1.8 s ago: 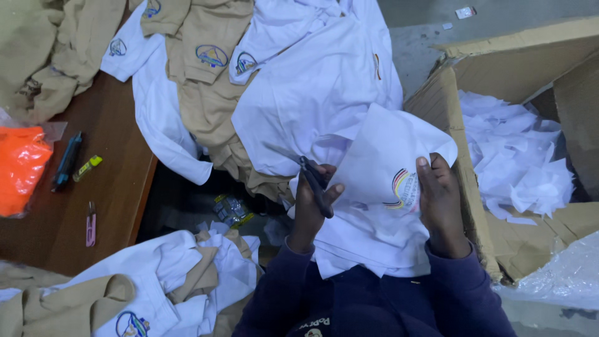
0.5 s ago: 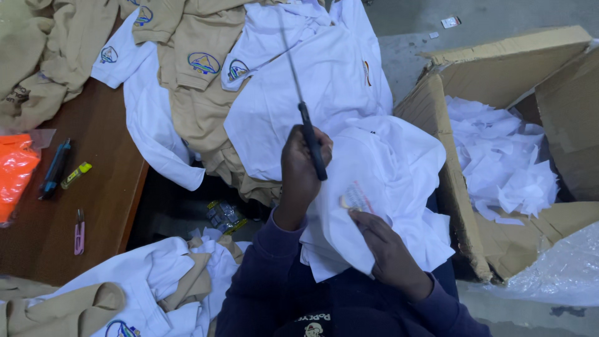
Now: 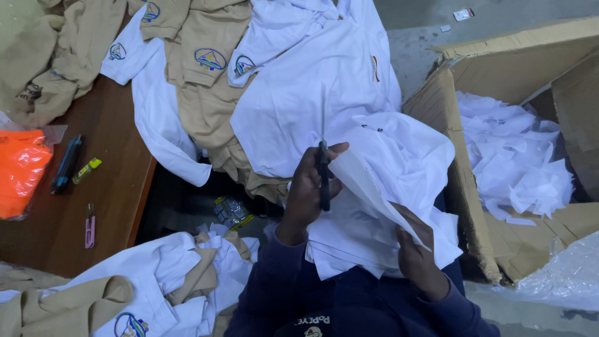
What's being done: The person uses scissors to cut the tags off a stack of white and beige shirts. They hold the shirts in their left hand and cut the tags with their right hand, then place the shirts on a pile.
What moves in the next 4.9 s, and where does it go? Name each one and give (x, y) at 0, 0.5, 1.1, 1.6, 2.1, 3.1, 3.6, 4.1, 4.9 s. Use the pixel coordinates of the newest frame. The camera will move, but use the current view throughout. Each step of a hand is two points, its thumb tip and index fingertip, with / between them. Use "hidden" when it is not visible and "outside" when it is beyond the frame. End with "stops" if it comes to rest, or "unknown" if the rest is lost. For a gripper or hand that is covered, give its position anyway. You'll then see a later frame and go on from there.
large black-handled scissors: (323, 148) (308, 118) (358, 263) (374, 237) (379, 225) (362, 197) (333, 139) (315, 125) (303, 201)
white polo shirt with black and green lettering: (386, 178) (383, 174) (358, 176) (354, 175) (353, 174) (363, 177) (381, 179) (393, 174) (374, 178)
large white backing sheet piece: (374, 192) (408, 178) (433, 151) (435, 164) (448, 174) (406, 209) (508, 171) hidden hidden
left hand: (344, 182)/(334, 160) (341, 146)/(320, 135) (352, 299)/(351, 290) (377, 277)/(376, 263) (379, 260)/(376, 253) (369, 234)/(366, 231) (362, 171)/(336, 144) (359, 146)/(348, 141) (341, 224)/(334, 218)
right hand: (400, 224)/(388, 204) (402, 223)/(412, 199) (431, 190)/(440, 171) (407, 212)/(429, 204) (420, 216)/(432, 202) (394, 236)/(393, 229) (492, 194)/(494, 184) (434, 210)/(429, 205) (405, 164)/(404, 157)

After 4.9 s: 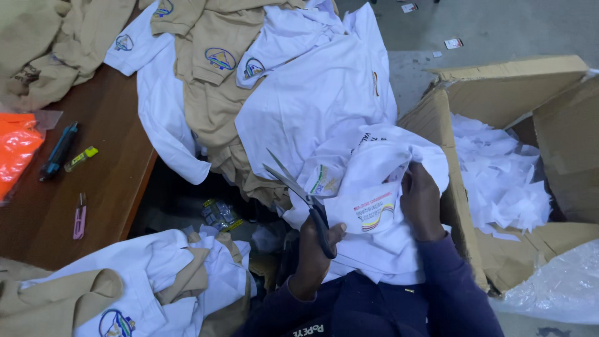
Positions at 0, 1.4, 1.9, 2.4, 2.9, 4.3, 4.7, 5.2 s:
large black-handled scissors: (310, 200) (347, 263) (361, 248) (342, 246) (323, 270) (331, 271) (335, 269) (339, 270)
narrow white backing strip: hidden (423, 206) (415, 229) (416, 238) (409, 266) (382, 272) (379, 276) (373, 273)
left hand: (346, 224)/(339, 218) (337, 288)/(331, 280) (357, 269)/(346, 261) (323, 263)/(315, 256) (298, 286)/(294, 283) (303, 295)/(298, 293) (313, 292)/(308, 288) (312, 296)/(309, 290)
right hand: (409, 172)/(408, 165) (423, 215)/(414, 233) (402, 232)/(396, 232) (405, 238)/(402, 214) (399, 234)/(390, 229) (383, 259)/(386, 263) (381, 263)/(377, 261) (374, 263)/(377, 269)

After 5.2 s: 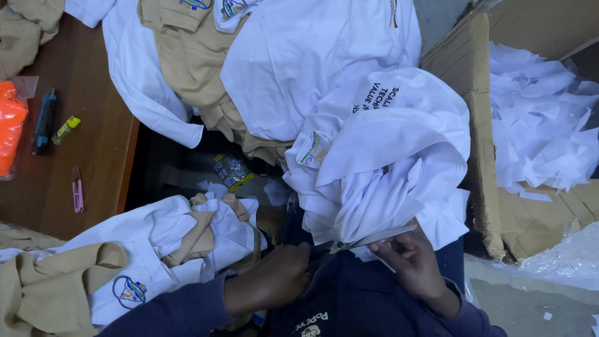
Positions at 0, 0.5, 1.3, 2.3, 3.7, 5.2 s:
large black-handled scissors: (337, 246) (361, 234) (374, 135) (358, 239) (378, 212) (378, 208)
narrow white backing strip: (373, 253) (372, 254) (550, 168) hidden hidden hidden
left hand: (308, 273)/(306, 266) (341, 259)/(341, 248) (369, 168)/(356, 158) (345, 273)/(338, 262) (372, 246)/(363, 240) (376, 231)/(369, 223)
right hand: (374, 243)/(377, 249) (359, 249)/(358, 251) (528, 164)/(549, 158) (429, 168)/(426, 175) (427, 177)/(416, 194) (408, 191)/(413, 205)

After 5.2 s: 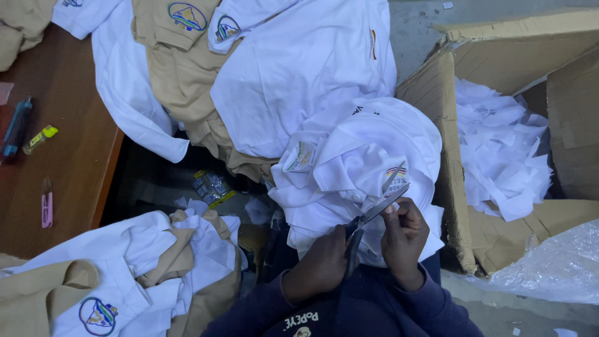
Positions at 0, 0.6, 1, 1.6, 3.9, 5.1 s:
large black-handled scissors: (360, 222) (356, 221) (317, 178) (300, 135) hidden outside
white polo shirt with black and green lettering: (370, 164) (365, 163) (374, 168) (373, 175) hidden outside
left hand: (359, 245)/(352, 237) (353, 244)/(340, 243) (333, 203)/(312, 182) (332, 167)/(322, 157) unknown
right hand: (388, 205)/(392, 219) (385, 206)/(386, 215) (503, 184)/(497, 193) (493, 162)/(528, 158) (258, 314)/(238, 292) (319, 248)/(312, 229)

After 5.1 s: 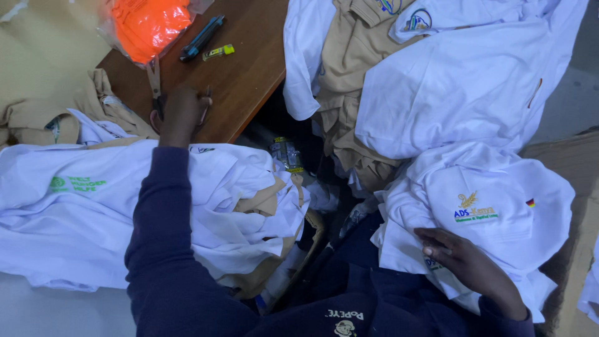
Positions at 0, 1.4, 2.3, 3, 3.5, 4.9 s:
large black-handled scissors: (156, 95) (156, 95) (190, 90) (215, 127) (218, 127) (438, 174)
white polo shirt with ADS-Kenya logo: (491, 206) (492, 196) (500, 192) (482, 193) (484, 191) (528, 213)
orange fabric in clear plastic bag: (150, 23) (150, 23) (162, 21) (172, 52) stops
pink thread snips: (204, 108) (215, 119) stops
left hand: (198, 96)/(195, 103) (196, 105)/(193, 101) (272, 84)/(271, 86) (219, 144)/(225, 147) (218, 144)/(237, 147) (453, 201)/(444, 193)
right hand: (424, 250)/(415, 231) (500, 226)/(499, 225) (500, 220)/(502, 201) (476, 230)/(478, 204) (475, 229)/(478, 204) (473, 256)/(462, 231)

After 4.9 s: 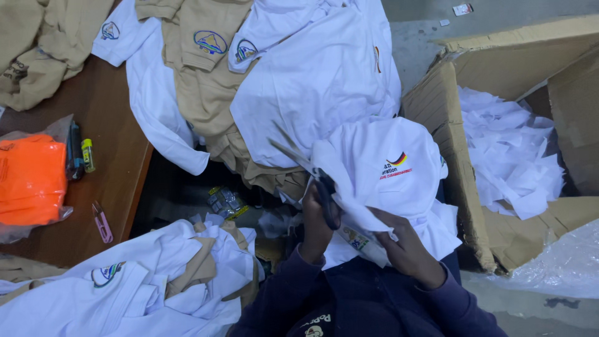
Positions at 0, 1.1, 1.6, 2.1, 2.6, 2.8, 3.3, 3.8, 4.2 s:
large black-handled scissors: (314, 172) (319, 173) (324, 190) (276, 176) (341, 201) (344, 178) (330, 259) (336, 244) (340, 238)
left hand: (340, 188)/(331, 184) (346, 200)/(331, 192) (337, 226)/(326, 215) (312, 201)/(304, 198) (376, 249)/(367, 216) (361, 222)/(348, 205) (324, 295)/(318, 289) (339, 277)/(330, 269) (344, 272)/(334, 260)
right hand: (370, 228)/(358, 210) (403, 198)/(411, 182) (409, 206)/(395, 195) (391, 203)/(396, 207) (384, 221)/(388, 239) (378, 190)/(381, 208) (378, 156)/(378, 174) (365, 187)/(364, 188) (364, 210)/(363, 209)

